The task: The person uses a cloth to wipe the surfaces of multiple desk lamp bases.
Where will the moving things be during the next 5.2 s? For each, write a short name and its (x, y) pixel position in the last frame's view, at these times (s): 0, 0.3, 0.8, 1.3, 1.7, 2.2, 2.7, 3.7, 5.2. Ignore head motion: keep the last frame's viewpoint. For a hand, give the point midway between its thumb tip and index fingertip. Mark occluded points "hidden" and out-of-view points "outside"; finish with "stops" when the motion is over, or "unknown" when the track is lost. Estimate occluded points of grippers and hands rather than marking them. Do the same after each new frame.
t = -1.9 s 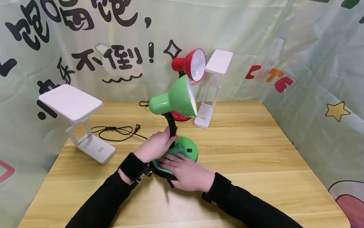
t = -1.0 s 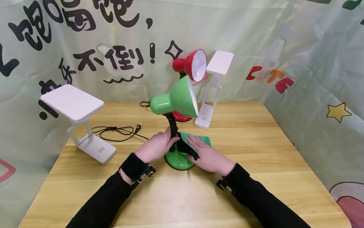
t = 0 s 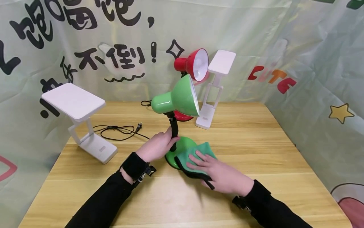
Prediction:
green cloth with black trim: (196, 160) (185, 168) (173, 164) (201, 156) (190, 141) (188, 141) (192, 158) (183, 166) (188, 138)
right hand: (200, 172) (189, 182) (177, 175) (204, 159) (188, 144) (188, 148) (194, 170) (186, 176) (184, 141)

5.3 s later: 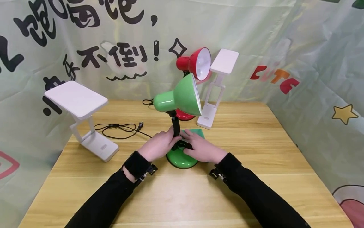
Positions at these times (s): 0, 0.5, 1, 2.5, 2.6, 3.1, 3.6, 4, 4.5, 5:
green cloth with black trim: (189, 138) (196, 156) (177, 163) (200, 146) (196, 142) (191, 138) (209, 158) (192, 170) (176, 162) (197, 163)
right hand: (188, 141) (198, 168) (177, 175) (198, 142) (191, 141) (189, 138) (209, 161) (193, 181) (175, 174) (200, 172)

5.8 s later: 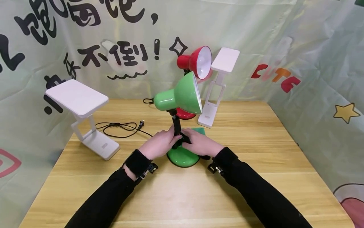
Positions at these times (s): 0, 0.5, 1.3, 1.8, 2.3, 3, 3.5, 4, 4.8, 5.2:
green cloth with black trim: (191, 137) (188, 135) (186, 158) (180, 157) (193, 149) (192, 138) (194, 156) (175, 160) (196, 164) (210, 154)
right hand: (186, 137) (188, 139) (187, 171) (182, 169) (195, 154) (190, 140) (196, 167) (176, 171) (202, 172) (212, 151)

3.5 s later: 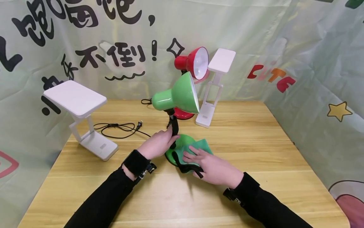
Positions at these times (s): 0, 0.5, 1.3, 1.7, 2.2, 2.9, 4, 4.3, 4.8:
green cloth with black trim: (192, 156) (173, 159) (194, 163) (207, 154) (190, 137) (190, 136) (175, 159) (188, 160) (205, 151)
right hand: (194, 166) (174, 170) (200, 171) (210, 150) (186, 138) (191, 141) (177, 171) (193, 171) (208, 151)

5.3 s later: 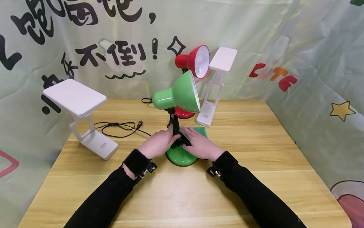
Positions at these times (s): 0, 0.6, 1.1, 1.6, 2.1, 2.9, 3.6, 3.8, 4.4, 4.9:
green cloth with black trim: (192, 137) (194, 148) (194, 152) (190, 137) (190, 141) (185, 159) (182, 162) (190, 163) (204, 150) (186, 134)
right hand: (188, 137) (193, 157) (192, 158) (186, 136) (188, 147) (186, 171) (186, 173) (194, 174) (206, 144) (181, 130)

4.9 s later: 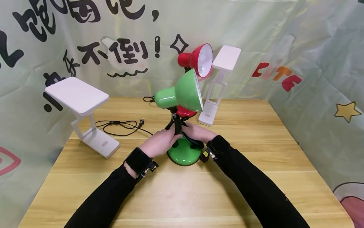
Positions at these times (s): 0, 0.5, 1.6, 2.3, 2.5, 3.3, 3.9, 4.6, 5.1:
green cloth with black trim: (188, 133) (198, 136) (193, 138) (186, 159) (177, 158) (203, 163) (207, 148) (193, 138) (196, 155)
right hand: (183, 130) (196, 130) (190, 141) (185, 170) (175, 169) (206, 170) (203, 141) (189, 141) (195, 163)

